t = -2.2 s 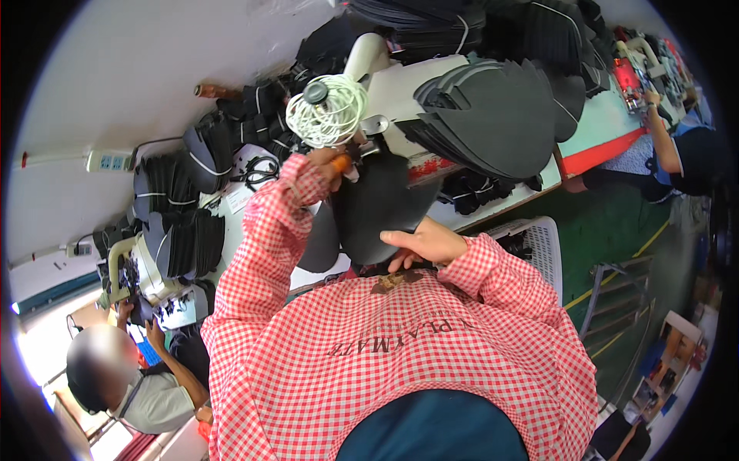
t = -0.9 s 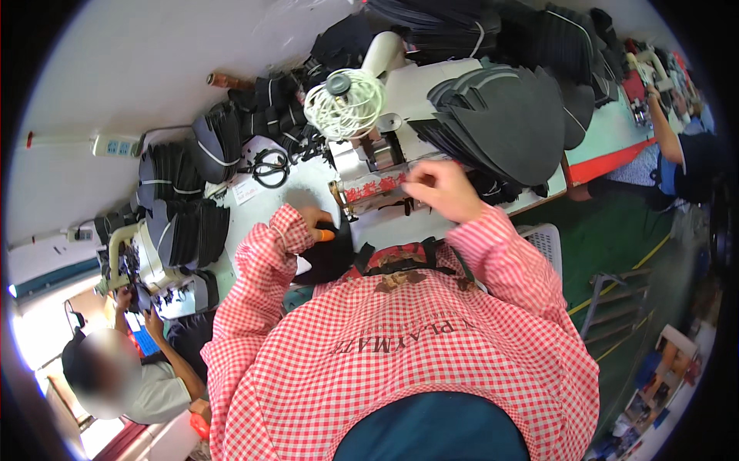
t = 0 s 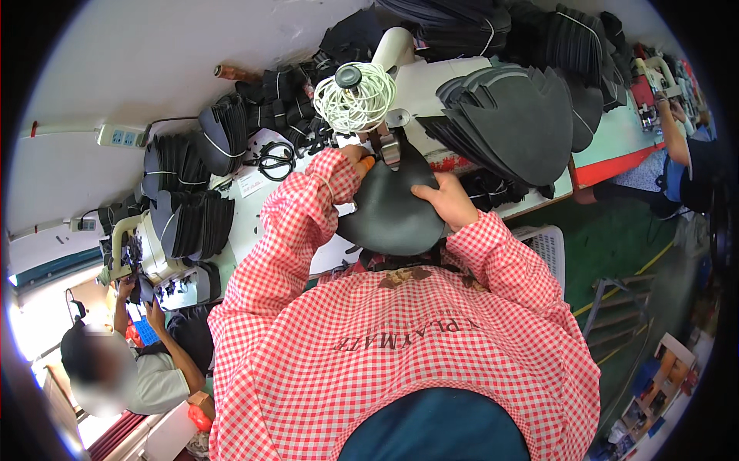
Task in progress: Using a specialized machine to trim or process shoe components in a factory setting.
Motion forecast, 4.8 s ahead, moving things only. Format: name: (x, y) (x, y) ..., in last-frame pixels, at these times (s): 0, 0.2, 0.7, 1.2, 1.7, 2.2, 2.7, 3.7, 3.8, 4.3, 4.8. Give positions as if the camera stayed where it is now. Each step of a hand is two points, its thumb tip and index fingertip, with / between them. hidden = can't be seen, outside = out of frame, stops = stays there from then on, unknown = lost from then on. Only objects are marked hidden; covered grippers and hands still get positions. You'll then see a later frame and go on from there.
thick stack of black shoe pieces: (506, 122) (506, 122) (506, 122) (506, 122) (499, 126) (511, 129) (475, 114) (466, 123) (467, 127) (459, 185) (424, 291)
left hand: (367, 159)/(363, 159) (360, 161)/(365, 154) (360, 156)/(363, 159) (415, 177)/(410, 162) (467, 113)/(434, 94) (478, 136)/(484, 112) (410, 79)/(418, 72) (397, 125)/(411, 123) (411, 133)/(416, 121) (437, 165)/(473, 146) (396, 274)/(420, 226)
right hand: (412, 192)/(407, 188) (399, 218)/(393, 221) (396, 221)/(390, 222) (554, 187)/(574, 134) (548, 129)/(530, 114) (542, 151)/(523, 135) (514, 140)/(517, 125) (492, 134)/(490, 116) (487, 141)/(495, 114) (494, 242)/(513, 192) (481, 212)/(468, 223)

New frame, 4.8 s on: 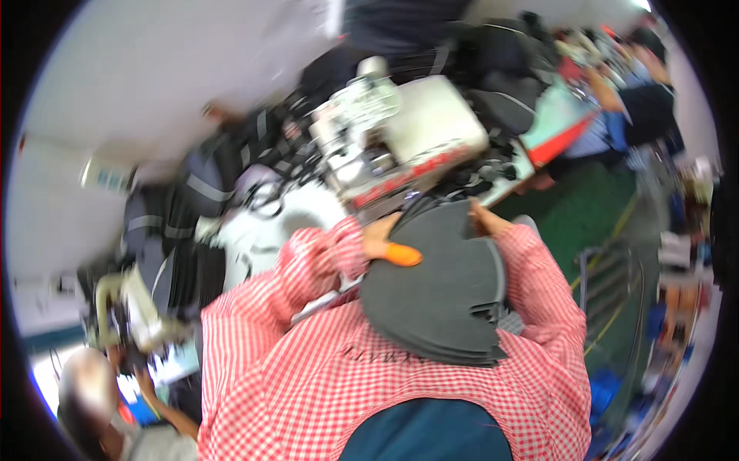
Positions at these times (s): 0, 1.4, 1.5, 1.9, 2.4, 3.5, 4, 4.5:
thick stack of black shoe pieces: (436, 282) (446, 281) (447, 282) (451, 286) (465, 290) (470, 307) (467, 304) (445, 309)
left hand: (413, 261)/(419, 221) (383, 122)/(384, 108) (385, 123)/(385, 111) (369, 102)/(374, 93) (358, 97)/(360, 88) (353, 229)/(355, 223) (378, 258)/(387, 274) (412, 185)/(427, 209)
right hand: (464, 204)/(454, 220) (463, 269)/(446, 251) unknown

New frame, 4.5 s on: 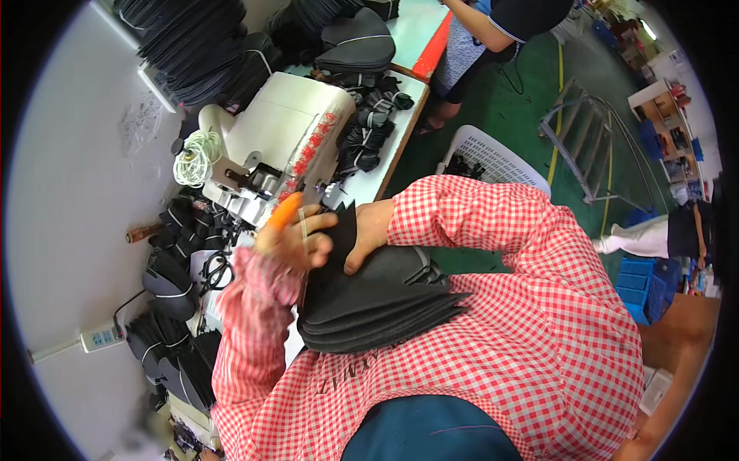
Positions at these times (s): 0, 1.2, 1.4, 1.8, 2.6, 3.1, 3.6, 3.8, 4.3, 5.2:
thick stack of black shoe pieces: (372, 290) (413, 242) (396, 244) (394, 246) (405, 219) (365, 208) (379, 238) (348, 288) (380, 250) (461, 227)
white rubber band: (304, 230) (430, 253) (394, 245) (393, 246) (421, 222) (397, 213) (385, 239) (316, 289) (340, 231) (440, 213)
white rubber band: hidden hidden hidden hidden hidden hidden hidden hidden (345, 238) (440, 216)
left hand: (280, 200)/(313, 206) (380, 290)/(369, 283) (205, 184)/(195, 174) (183, 170)/(179, 159) (241, 216)/(238, 207) (233, 258)/(224, 261) (267, 245)/(299, 220) (263, 188)/(292, 187) (300, 291)/(301, 273) (414, 231)/(407, 226)
right hand: (353, 274)/(338, 258) (371, 201)/(361, 205) (382, 208)/(369, 208) (409, 223)/(395, 215) (347, 222)/(329, 212) (297, 233)/(276, 226) (372, 215)/(346, 189) (334, 265)/(309, 247) (377, 226)/(385, 228) (465, 215)/(460, 237)

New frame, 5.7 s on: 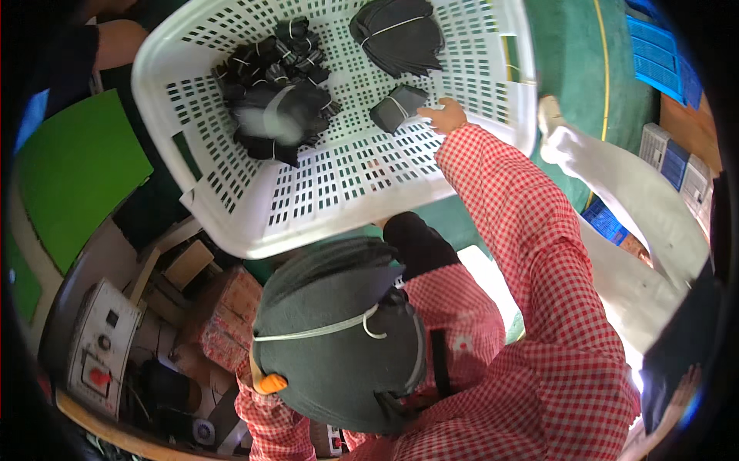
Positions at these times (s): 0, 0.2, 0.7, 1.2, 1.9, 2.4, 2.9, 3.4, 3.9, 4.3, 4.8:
thick stack of black shoe pieces: (337, 334) (340, 291) (380, 164) (415, 112) (404, 111) stops
small tied bundle of black pieces: (398, 108) (390, 127) (330, 106) (330, 106) (330, 106) hidden hidden hidden hidden hidden hidden
white rubber band: (318, 331) (326, 296) (363, 160) (410, 90) (397, 89) hidden hidden hidden hidden hidden hidden
white rubber band: (323, 332) (332, 319) (357, 181) hidden hidden hidden hidden hidden hidden hidden hidden
left hand: (280, 363)/(269, 310) (291, 340)/(279, 288) (324, 208)/(299, 158) (368, 102)/(364, 104) (370, 131)/(349, 123) (326, 357)/(321, 339) (282, 387)/(274, 371) (190, 388)/(178, 368) (279, 442)/(276, 434) outside/(273, 455) outside
right hand: (418, 114)/(438, 103) (404, 109)/(411, 107) (429, 115)/(409, 123) (390, 179)/(389, 158) (406, 174)/(422, 163) (477, 262)/(484, 261) (451, 364)/(438, 345) (420, 377)/(405, 357) (248, 454)/(234, 441) (211, 444)/(202, 430) (245, 450)/(240, 438)

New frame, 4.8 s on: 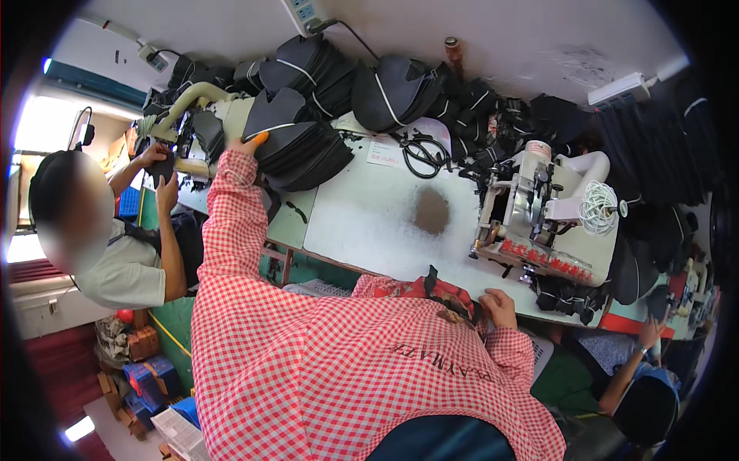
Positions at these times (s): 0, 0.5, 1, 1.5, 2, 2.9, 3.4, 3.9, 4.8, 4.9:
bundle of notched black shoe pieces: (283, 129) (328, 146) (438, 240) (467, 292) (476, 276) (467, 277) stops
white rubber band: (277, 127) (338, 142) (441, 270) (598, 128) hidden hidden hidden hidden hidden hidden
left hand: (257, 137)/(243, 136) (308, 167)/(304, 170) (399, 286)/(401, 278) (584, 160)/(584, 152) (551, 222)/(578, 209) (469, 307)/(476, 284) (472, 304)/(476, 292) (470, 303)/(474, 286) (463, 315)/(476, 285) (461, 309)/(472, 284)
right hand: (484, 298)/(484, 291) (406, 209)/(411, 197) (486, 257)/(472, 243) (505, 324)/(505, 301) (498, 304)/(490, 301) (478, 300)/(481, 299) (480, 299)/(478, 299) (479, 307)/(479, 300) stops

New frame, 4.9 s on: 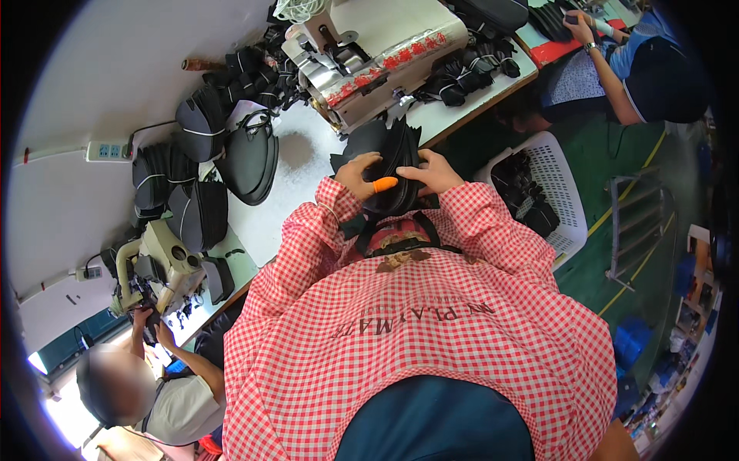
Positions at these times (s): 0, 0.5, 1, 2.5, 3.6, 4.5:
bundle of notched black shoe pieces: (385, 164) (381, 164) (399, 168) (398, 153) (397, 163) (374, 163)
left hand: (390, 183)/(379, 157) (378, 177)/(373, 160) (339, 179)/(335, 164) (263, 184)/(251, 172) (379, 186)/(383, 157) (372, 178)/(367, 161)
right hand: (401, 169)/(413, 157) (396, 170)/(412, 154) (425, 173)/(433, 159) (424, 169)/(420, 159) (412, 179)/(411, 178) (392, 181)/(398, 161)

